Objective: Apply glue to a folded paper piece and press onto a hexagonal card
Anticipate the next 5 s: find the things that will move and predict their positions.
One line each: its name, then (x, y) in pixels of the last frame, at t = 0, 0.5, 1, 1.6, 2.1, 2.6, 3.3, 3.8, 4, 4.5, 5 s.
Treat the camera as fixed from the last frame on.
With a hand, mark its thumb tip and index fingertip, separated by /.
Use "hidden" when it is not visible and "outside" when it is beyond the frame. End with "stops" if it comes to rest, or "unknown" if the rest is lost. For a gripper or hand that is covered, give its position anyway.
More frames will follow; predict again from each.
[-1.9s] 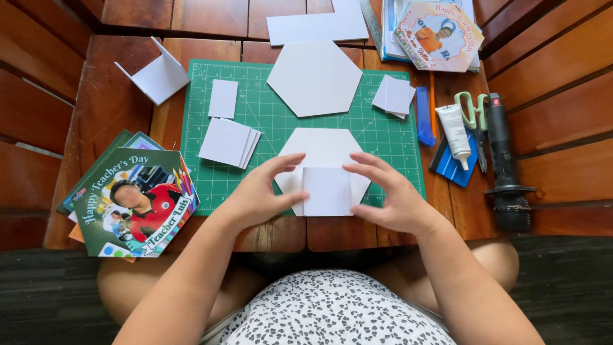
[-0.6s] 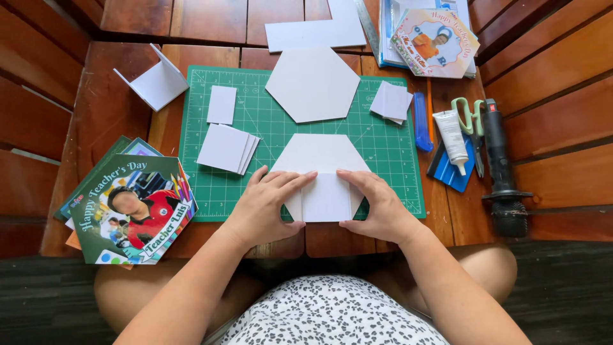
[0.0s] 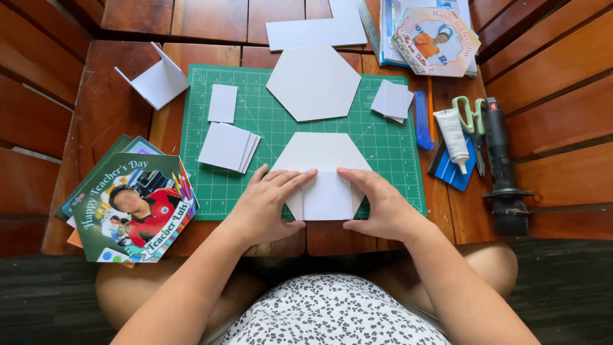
black microphone: (502, 167) (502, 167) (502, 167) (502, 167) (502, 167) (502, 167) (502, 167) (502, 167) (502, 167) (503, 161) (464, 126)
left hand: (299, 227)/(315, 169) (310, 189)/(305, 161) (315, 197)/(311, 168) (316, 197)/(313, 169) (317, 200)/(306, 167) (316, 198)/(311, 191) (328, 211)/(337, 207) (319, 228)/(338, 208) (321, 229)/(337, 211) (322, 230)/(335, 210) (326, 235)/(338, 211)
right hand: (347, 227)/(342, 171) (345, 188)/(340, 173) (343, 191)/(340, 174) (342, 193)/(340, 174) (342, 193)/(344, 171) (345, 195)/(345, 189) (344, 194)/(344, 188) (454, 169)/(468, 153) (495, 193)/(536, 171) (490, 204)/(525, 186) (473, 182)/(505, 151)

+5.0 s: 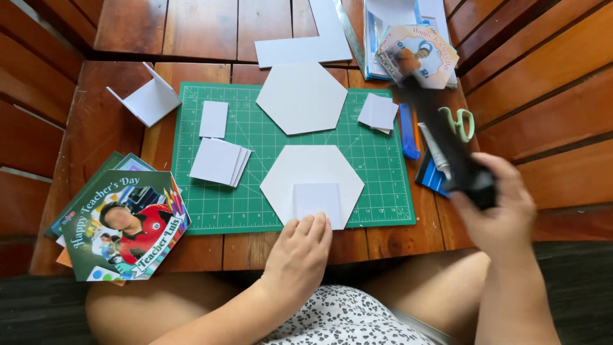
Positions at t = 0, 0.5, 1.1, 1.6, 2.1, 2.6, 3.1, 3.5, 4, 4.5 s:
black microphone: (441, 134) (306, 201) (308, 200) (310, 198) (312, 196) (307, 201) stops
left hand: (317, 244)/(328, 219) (329, 250)/(328, 230) (323, 249)/(328, 228) (324, 243)/(322, 231) (298, 219)/(297, 185) (289, 218)/(295, 191) (288, 223)/(297, 194) (290, 225)/(297, 191) (291, 224)/(298, 187) (300, 225)/(301, 187)
right hand: (456, 187)/(483, 156) (360, 215)/(342, 185) (359, 217)/(341, 182) (360, 226)/(348, 167) (360, 217)/(346, 164) (361, 217)/(348, 173) (360, 221)/(349, 173) (359, 224)/(350, 171) (363, 211)/(350, 171) (364, 214)/(351, 178)

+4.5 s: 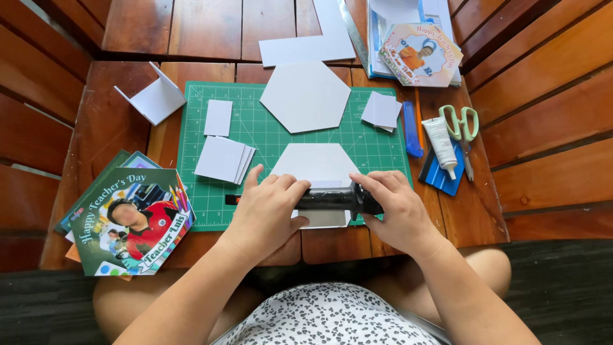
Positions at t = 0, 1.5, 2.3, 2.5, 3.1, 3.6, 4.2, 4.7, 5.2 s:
left hand: (304, 224)/(305, 186) (301, 225)/(305, 188) (304, 221)/(305, 183) (302, 218)/(304, 182) (313, 235)/(313, 182) stops
right hand: (367, 213)/(354, 176) (361, 221)/(359, 173) (359, 223)/(359, 172) (360, 219)/(358, 171) (368, 208)/(357, 174) (367, 212)/(355, 182) (367, 217)/(356, 183) (361, 222)/(358, 178) (359, 224)/(358, 178)

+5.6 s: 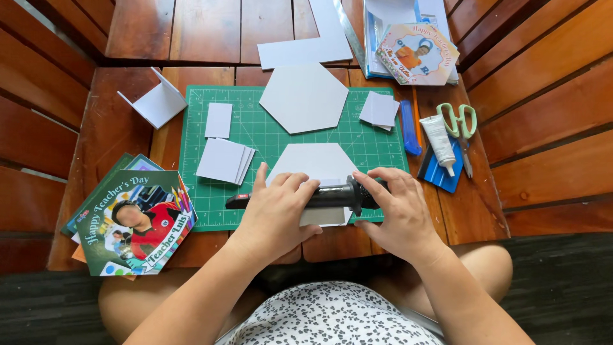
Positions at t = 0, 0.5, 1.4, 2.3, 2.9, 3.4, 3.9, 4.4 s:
black microphone: (317, 196) (316, 192) (302, 190) (369, 143) (363, 144) (366, 118) stops
left hand: (316, 233)/(316, 183) (316, 226)/(316, 179) (319, 211)/(329, 202) (315, 209)/(316, 220) (318, 213)/(317, 220) (318, 213)/(317, 221) (318, 217)/(315, 221) (320, 213)/(315, 216)
right hand: (358, 224)/(357, 175) (357, 229)/(365, 168) (362, 204)/(343, 169) (403, 179)/(398, 150) (397, 185)/(389, 149) (388, 163)/(390, 133) (399, 144)/(415, 119) (441, 136)/(459, 134)

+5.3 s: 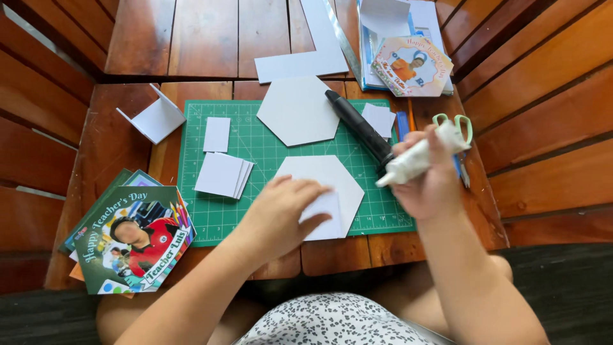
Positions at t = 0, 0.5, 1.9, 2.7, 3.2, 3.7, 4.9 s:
white glue tube: (420, 156) (358, 176) (355, 161) (350, 161) (370, 168) (409, 186) (420, 159)
small white glue cap: (382, 181) hidden (320, 168) (307, 170) (257, 139) (251, 143) (251, 143)
left hand: (329, 219)/(334, 194) (331, 184)/(324, 183) (325, 172)/(318, 166) (317, 168)/(307, 168) (260, 143)/(255, 139) (274, 194)/(270, 160) (295, 242)/(276, 191)
right hand: (440, 127)/(412, 142) (362, 151)/(354, 164) (354, 144)/(351, 154) (354, 140)/(349, 148) (384, 141)/(373, 146) (411, 165)/(396, 169) (410, 147)/(401, 146)

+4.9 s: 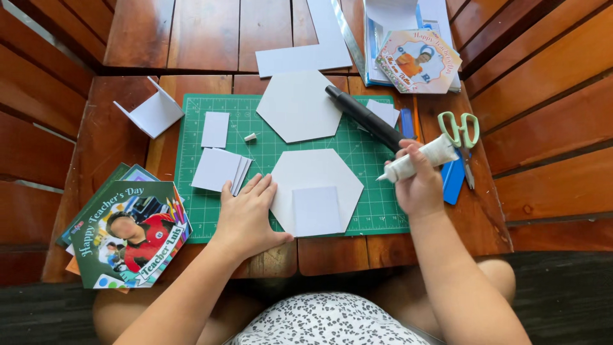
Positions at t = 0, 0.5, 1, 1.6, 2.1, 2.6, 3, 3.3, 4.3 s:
folded white paper piece: (317, 211) (316, 198) stops
white hexagonal card: (314, 188) (312, 175) (318, 168) stops
black microphone: (377, 127) (382, 120) (392, 123) stops
white glue tube: (420, 160) (429, 149) (387, 177) (369, 179) (368, 180) (369, 182) (369, 183) (368, 181) (376, 209)
left hand: (292, 240)/(275, 187) (295, 226)/(272, 175) (307, 199)/(315, 185) (314, 208)/(315, 198) stops
right hand: (414, 145)/(404, 143) (431, 131)/(416, 135) (375, 167)/(377, 166) (353, 174)/(360, 170) (355, 175)/(360, 172) (356, 177)/(361, 174) (356, 178)/(361, 175) (354, 176)/(359, 173) (360, 202)/(364, 199)

